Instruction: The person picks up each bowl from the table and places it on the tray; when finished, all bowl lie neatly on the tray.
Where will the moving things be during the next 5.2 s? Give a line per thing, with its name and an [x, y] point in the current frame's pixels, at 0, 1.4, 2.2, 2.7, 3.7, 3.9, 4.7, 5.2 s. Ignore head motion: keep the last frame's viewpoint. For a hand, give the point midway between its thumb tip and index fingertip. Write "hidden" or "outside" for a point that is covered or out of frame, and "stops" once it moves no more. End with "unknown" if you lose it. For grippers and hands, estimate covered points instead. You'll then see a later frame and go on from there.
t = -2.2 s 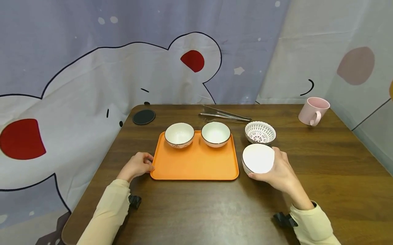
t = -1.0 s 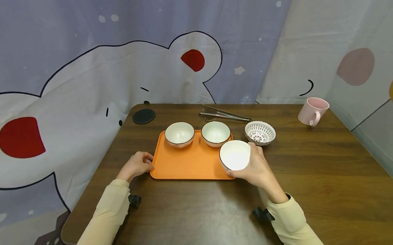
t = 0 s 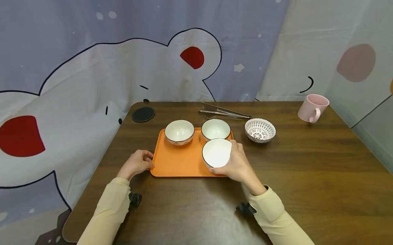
plain white bowl with dark rim: [217, 155] [193, 155] [178, 157] stops
right hand: [217, 155] [193, 153] [179, 155] [177, 156] [194, 148] [199, 147] [222, 138] [236, 133]

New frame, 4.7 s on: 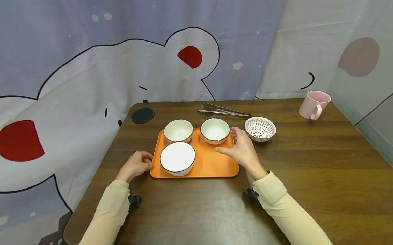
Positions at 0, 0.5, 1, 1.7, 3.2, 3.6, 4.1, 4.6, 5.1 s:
black and white patterned bowl: [260, 129] [260, 129] [260, 129] [259, 129] [260, 130] [256, 132] [249, 135] [242, 140] [237, 145]
right hand: [221, 138] [235, 133] [249, 130] [258, 126] [259, 131] [256, 134] [249, 136] [243, 140] [237, 147]

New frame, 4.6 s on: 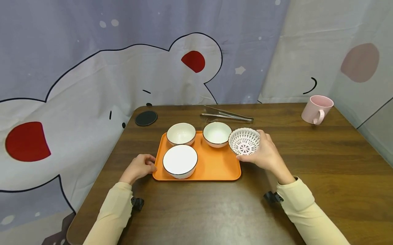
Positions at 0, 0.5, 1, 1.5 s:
black and white patterned bowl: [244, 143] [239, 148] [231, 154] [223, 158]
right hand: [245, 144] [239, 150] [230, 156] [222, 159]

